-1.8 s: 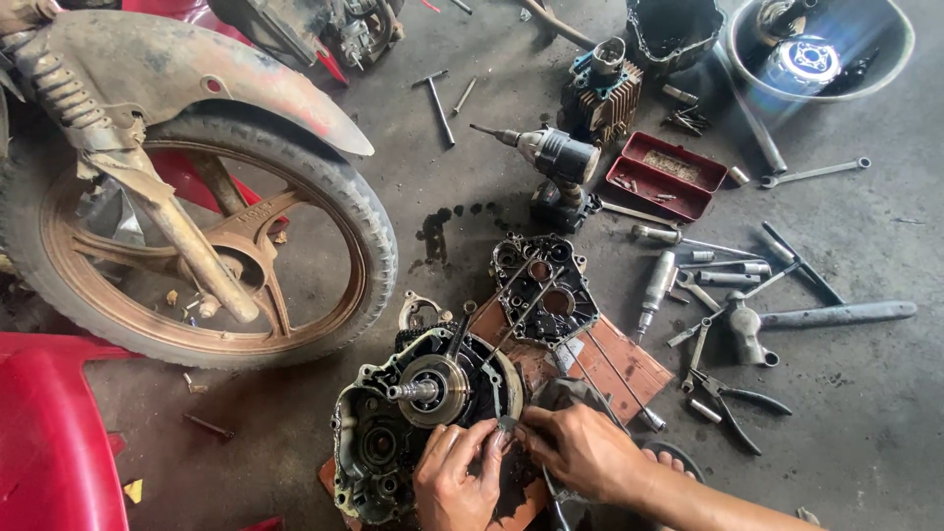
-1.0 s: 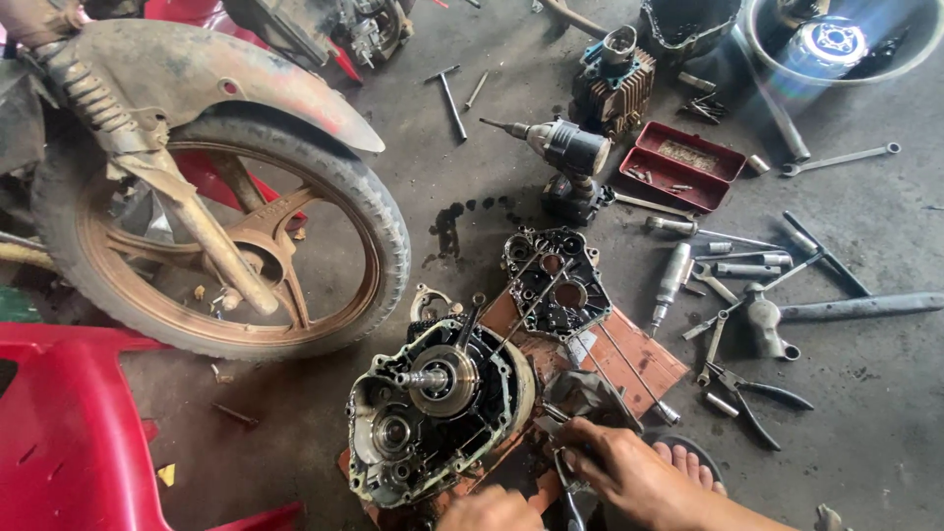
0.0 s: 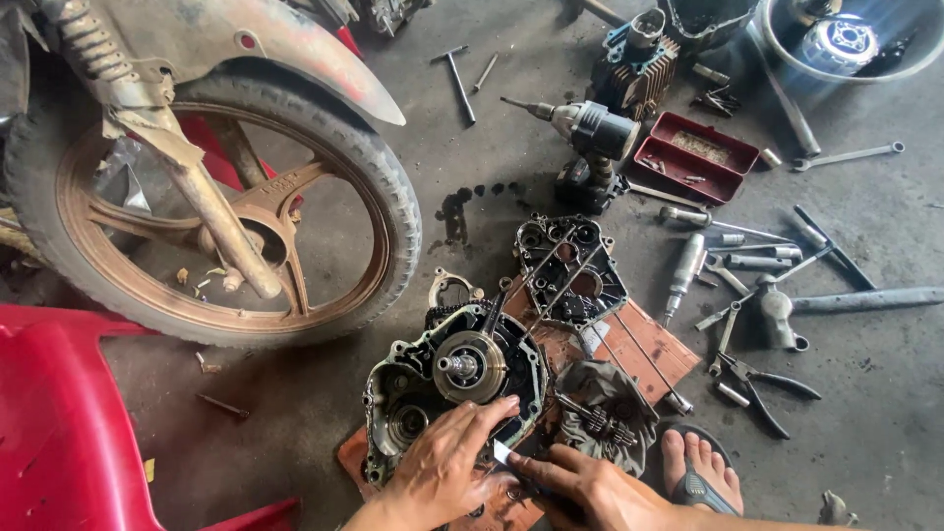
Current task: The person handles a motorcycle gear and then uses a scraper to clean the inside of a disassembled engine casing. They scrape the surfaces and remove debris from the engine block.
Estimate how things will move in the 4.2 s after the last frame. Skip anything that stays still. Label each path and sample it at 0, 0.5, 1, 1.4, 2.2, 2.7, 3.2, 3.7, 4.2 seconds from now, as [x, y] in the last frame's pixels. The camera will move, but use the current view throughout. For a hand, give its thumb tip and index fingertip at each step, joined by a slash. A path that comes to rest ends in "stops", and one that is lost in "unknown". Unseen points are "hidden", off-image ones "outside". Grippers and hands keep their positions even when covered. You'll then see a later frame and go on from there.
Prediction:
blue and black scraper knife: [534, 475] [535, 476] [537, 475] [538, 472] [544, 465] [546, 461] [553, 460] [561, 471] [562, 471]
left hand: [520, 476]/[511, 395] [521, 473]/[503, 394] [515, 469]/[507, 405] [518, 466]/[508, 407] [535, 459]/[511, 408] [536, 450]/[509, 405] [525, 442]/[519, 406] [510, 427]/[523, 415] [518, 412]/[521, 405]
right hand: [554, 506]/[516, 464] [555, 510]/[516, 470] [556, 507]/[520, 461] [559, 507]/[520, 459] [556, 503]/[532, 452] [556, 492]/[530, 440] [562, 491]/[536, 442] [583, 502]/[545, 460] [590, 506]/[547, 466]

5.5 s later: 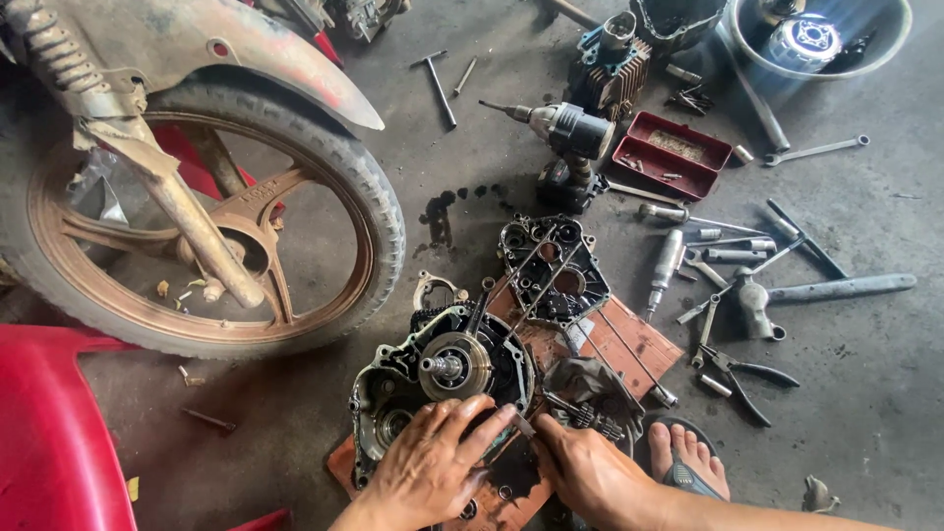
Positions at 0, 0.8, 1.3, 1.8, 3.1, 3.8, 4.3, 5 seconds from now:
blue and black scraper knife: [538, 442] [530, 446] [535, 439] [536, 441] [527, 459] [517, 462] [512, 462] [508, 461]
left hand: [487, 468]/[503, 403] [475, 451]/[507, 422] [472, 449]/[513, 412] [475, 451]/[518, 413] [489, 452]/[505, 432] [477, 447]/[496, 437] [466, 448]/[485, 446] [481, 461]/[483, 445]
right hand: [540, 452]/[542, 446] [530, 460]/[526, 452] [535, 454]/[534, 445] [541, 456]/[539, 447] [533, 473]/[524, 457] [518, 476]/[504, 454] [512, 473]/[501, 461] [516, 481]/[502, 472]

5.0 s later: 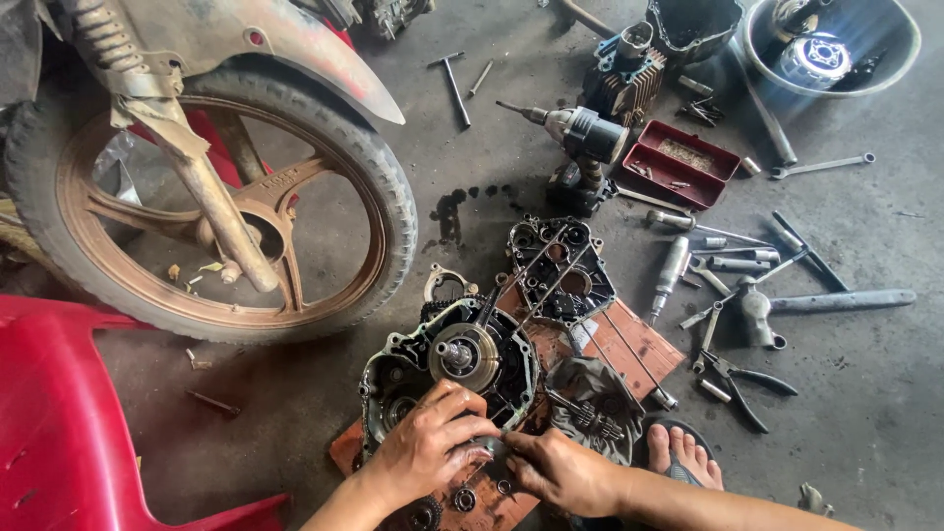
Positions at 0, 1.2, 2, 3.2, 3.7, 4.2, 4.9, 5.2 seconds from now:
blue and black scraper knife: [512, 450] [561, 430] [543, 439] stops
left hand: [486, 448]/[489, 432] [478, 511]/[467, 519] [521, 429]/[500, 385] [522, 426]/[500, 389] [521, 423]/[499, 386] [524, 421]/[503, 386] stops
right hand: [520, 470]/[506, 460] [560, 449]/[558, 447] [557, 466]/[535, 430] [559, 464]/[530, 431] [557, 462]/[527, 425] [559, 464]/[530, 420] stops

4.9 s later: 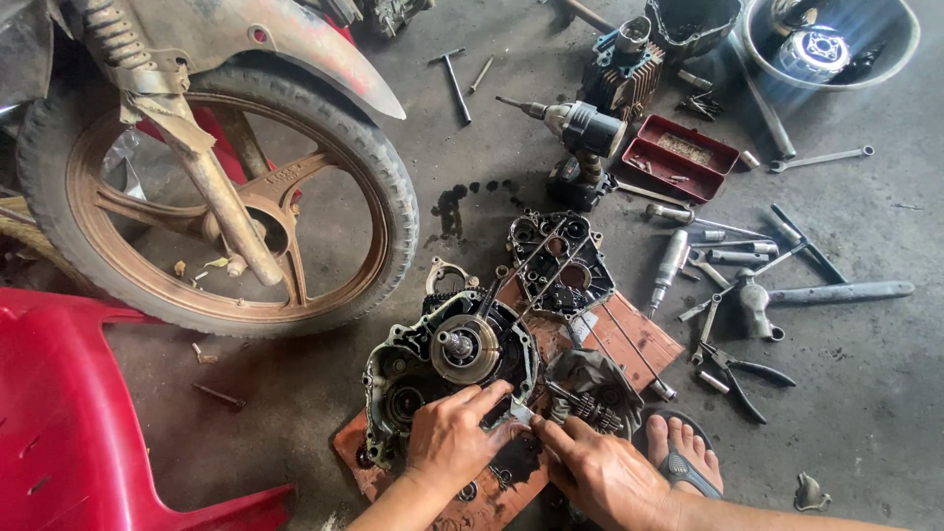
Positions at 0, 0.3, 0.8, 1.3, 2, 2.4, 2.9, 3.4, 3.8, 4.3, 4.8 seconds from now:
blue and black scraper knife: [547, 435] [548, 435] [555, 431] [561, 423] [558, 431] [534, 433] [536, 429] [535, 426] [538, 426] [546, 421] [570, 433]
left hand: [529, 420]/[504, 384] [533, 420]/[505, 381] [528, 419]/[502, 375] [510, 427]/[522, 393] [538, 486]/[536, 483] [516, 427]/[498, 383] [516, 420]/[479, 407] [519, 420]/[482, 406] [526, 414]/[484, 400] [521, 419]/[507, 378] [521, 447]/[525, 410]
right hand: [559, 464]/[537, 420] [558, 466]/[539, 419] [562, 462]/[545, 424] [570, 454]/[535, 395] [574, 462]/[549, 416] [548, 460]/[521, 416] [544, 459]/[522, 408] [539, 462]/[522, 409] [542, 458]/[526, 407] [561, 457]/[534, 402] [584, 467]/[549, 422]

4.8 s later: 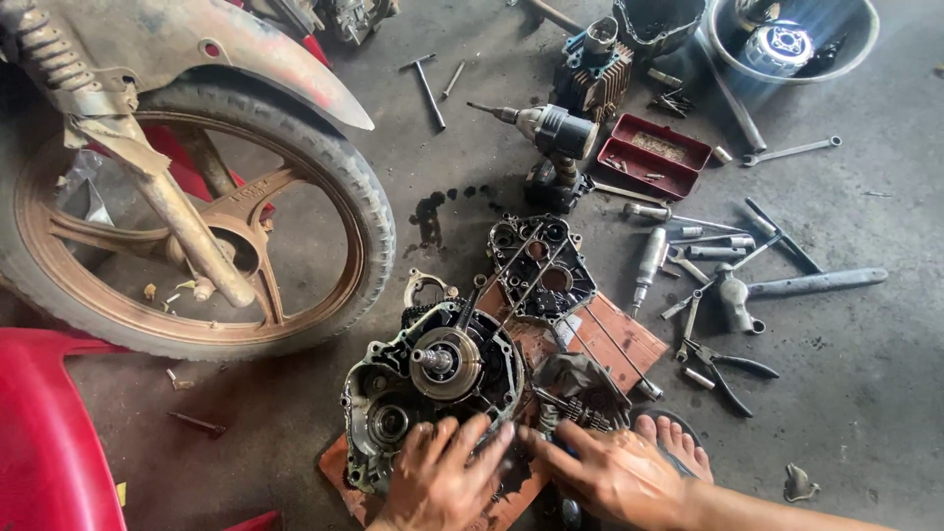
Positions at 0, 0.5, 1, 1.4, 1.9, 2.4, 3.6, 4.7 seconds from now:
blue and black scraper knife: [555, 444] [538, 442] [515, 442] [530, 444] [533, 428] [529, 422] [531, 420] [525, 430]
left hand: [505, 462]/[507, 424] [500, 467]/[502, 457] [490, 433]/[475, 397] [502, 437]/[483, 392] [496, 427]/[486, 396] stops
right hand: [570, 478]/[533, 434] [548, 472]/[526, 429] [526, 471]/[502, 428] [549, 476]/[513, 432] [560, 457]/[521, 421] [555, 445]/[515, 417] [557, 444]/[514, 416] [532, 459]/[527, 409]

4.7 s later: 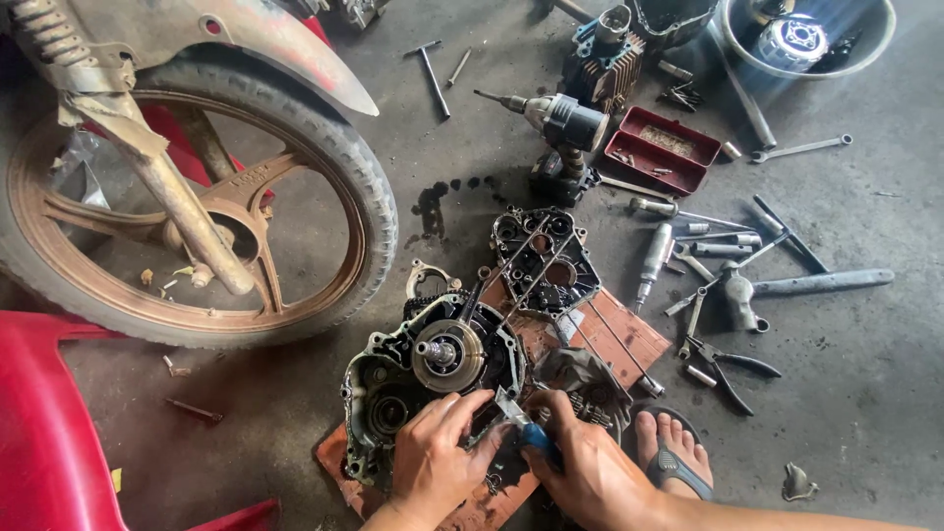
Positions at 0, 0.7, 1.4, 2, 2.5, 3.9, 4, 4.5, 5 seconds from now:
blue and black scraper knife: [529, 429] [529, 426] [550, 486] [539, 432] [512, 439] [498, 471] [505, 489] [614, 456] [539, 418]
left hand: [507, 423]/[488, 394] [507, 427]/[504, 392] [513, 474]/[504, 460] [497, 489]/[496, 483] [470, 435]/[467, 402] [463, 452]/[454, 450] [462, 475]/[456, 471] [469, 530]/[480, 526] [455, 448]/[459, 410]
right hand: [536, 458]/[532, 408] [528, 453]/[532, 431] [572, 500]/[549, 471] [543, 450]/[551, 452] [514, 452]/[520, 460] [514, 490]/[519, 482] [527, 509]/[529, 493] [615, 472]/[630, 474] [530, 421]/[547, 433]

